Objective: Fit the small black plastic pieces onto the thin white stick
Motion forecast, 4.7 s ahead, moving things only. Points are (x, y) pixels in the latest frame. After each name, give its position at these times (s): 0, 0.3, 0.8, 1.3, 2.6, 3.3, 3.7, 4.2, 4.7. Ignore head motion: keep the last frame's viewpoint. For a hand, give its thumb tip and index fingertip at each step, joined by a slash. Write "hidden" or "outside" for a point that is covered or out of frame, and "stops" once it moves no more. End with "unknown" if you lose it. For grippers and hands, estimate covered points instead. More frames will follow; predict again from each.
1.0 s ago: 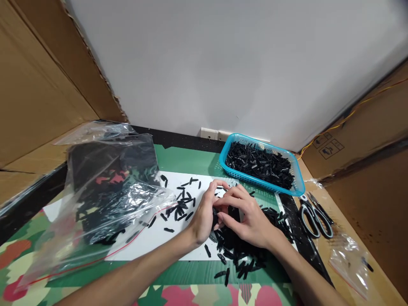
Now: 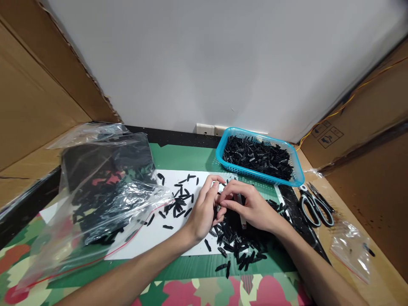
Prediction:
small black plastic piece: hidden hidden hidden (230, 189) (227, 189) (227, 188) (248, 166) hidden hidden
left hand: (219, 181)/(225, 184) (221, 182)/(225, 186) (222, 183)/(226, 187) (230, 190)/(227, 197) (225, 185)/(224, 200) (226, 185)/(224, 201) (221, 183)/(224, 198) (209, 178)/(223, 191) (213, 179)/(224, 188)
right hand: (222, 201)/(220, 205) (222, 202)/(218, 201) (223, 202)/(224, 208) (232, 185)/(232, 191) (232, 190)/(229, 195) (231, 190)/(231, 199) (246, 172)/(245, 169) (217, 214)/(211, 208) (214, 210)/(213, 213)

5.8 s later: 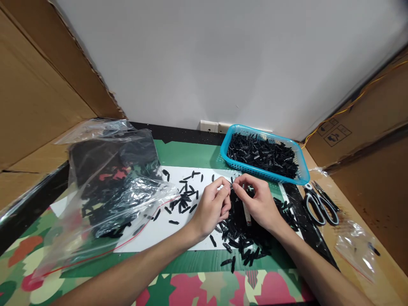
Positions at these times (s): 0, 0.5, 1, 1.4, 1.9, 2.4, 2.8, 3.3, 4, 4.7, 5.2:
thin white stick: (221, 188) (220, 186) (220, 188) hidden hidden hidden (227, 188) (221, 189) (221, 189) (215, 183) (222, 198)
handful of small black plastic pieces: hidden hidden hidden (221, 206) (217, 209) (216, 206) hidden hidden hidden (211, 205) (203, 202)
small black plastic piece: (232, 185) (231, 186) (232, 186) (255, 168) hidden hidden hidden hidden hidden hidden hidden
small black plastic piece: hidden hidden hidden hidden hidden hidden (232, 187) (232, 187) (232, 187) (237, 171) hidden
left hand: (233, 183)/(229, 195) (231, 182)/(228, 194) (233, 183)/(229, 194) (225, 178)/(229, 187) (217, 176)/(229, 187) (214, 176)/(229, 189) (227, 180)/(230, 193) (232, 183)/(229, 197) (235, 184)/(229, 196) (219, 173)/(221, 183) (214, 176)/(216, 179)
right hand: (233, 184)/(233, 190) (234, 185)/(231, 189) (234, 187)/(231, 190) (252, 172)/(251, 171) (234, 194)/(229, 195) (219, 213)/(217, 214) (236, 186)/(237, 191) (233, 186)/(234, 190) (233, 188)/(234, 193) (239, 178)/(236, 169) (218, 215)/(212, 215)

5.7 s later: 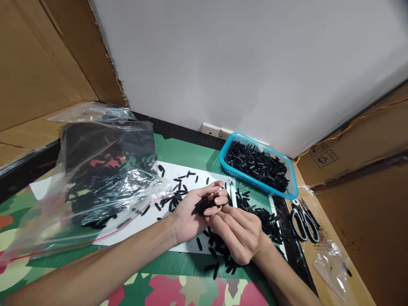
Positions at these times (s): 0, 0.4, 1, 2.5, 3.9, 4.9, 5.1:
thin white stick: hidden hidden hidden hidden (209, 211) (222, 193) (224, 190)
handful of small black plastic pieces: (203, 205) (206, 204) (205, 203) (197, 195) (194, 195) (210, 200) (209, 200)
left hand: (220, 187)/(221, 187) (219, 189)/(219, 186) (218, 189)/(225, 184) (211, 176)/(202, 186) (209, 178)/(197, 190) (223, 188)/(215, 203) (223, 188)/(214, 202)
right hand: (214, 226)/(209, 218) (208, 226)/(206, 219) (213, 221)/(209, 211) (232, 218)/(222, 209) (212, 234)/(205, 239) (233, 190)/(231, 187) (231, 192)/(227, 190)

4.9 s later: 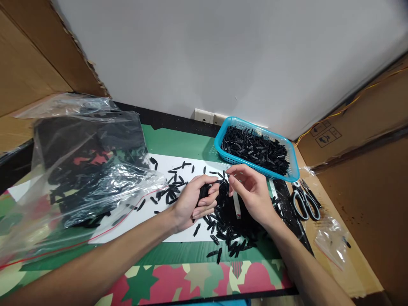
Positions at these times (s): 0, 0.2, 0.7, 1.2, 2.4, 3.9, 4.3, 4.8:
right hand: (228, 178)/(226, 175) (226, 180)/(222, 178) (220, 187)/(222, 188) (225, 186)/(223, 179) (226, 183)/(226, 181) (226, 181)/(224, 186) stops

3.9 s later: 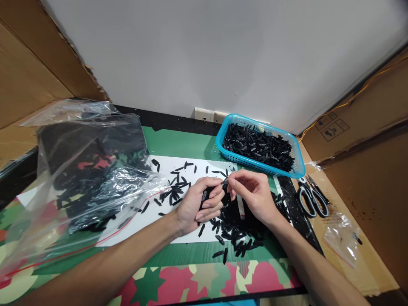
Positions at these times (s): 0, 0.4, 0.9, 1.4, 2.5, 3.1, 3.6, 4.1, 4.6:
small black plastic piece: hidden hidden hidden hidden hidden hidden (221, 184) (232, 176) hidden
left hand: (221, 180)/(211, 196) (221, 177)/(209, 194) (219, 172)/(209, 194) (219, 182)/(210, 194) (223, 173)/(214, 197) (224, 176)/(212, 200) (220, 178)/(212, 197) (217, 182)/(210, 197) (214, 189)/(231, 188)
right hand: (229, 180)/(227, 185) (227, 181)/(226, 186) (228, 180)/(226, 185) (234, 176)/(232, 183) (246, 169)/(246, 177) (227, 188)/(223, 186) (228, 187)/(224, 188) (235, 178)/(231, 179) (228, 180)/(225, 184)

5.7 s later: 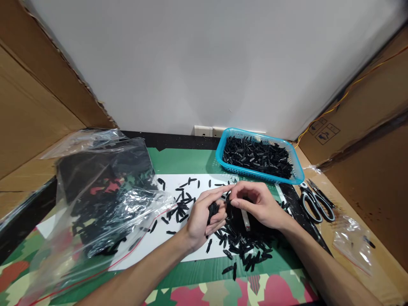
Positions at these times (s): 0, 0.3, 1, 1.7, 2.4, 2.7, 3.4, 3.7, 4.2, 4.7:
thin white stick: hidden hidden (230, 194) hidden hidden (222, 194) (221, 197) stops
small black plastic piece: hidden hidden hidden hidden hidden hidden (231, 184) (242, 176) hidden hidden
left hand: (224, 191)/(235, 186) (224, 200)/(231, 189) (228, 192)/(229, 209) (223, 192)/(226, 206) (223, 187)/(232, 202) (223, 185)/(232, 196) (224, 186)/(226, 196) (221, 186)/(227, 197) (219, 185)/(221, 195) (220, 185)/(222, 195)
right hand: (231, 201)/(232, 202) (237, 189)/(237, 189) (232, 193)/(234, 197) (242, 164)/(241, 166) (224, 201)/(215, 204) (229, 195)/(220, 195) (239, 185)/(235, 184) (250, 179)/(245, 177) (228, 197)/(226, 197) (232, 194)/(228, 194)

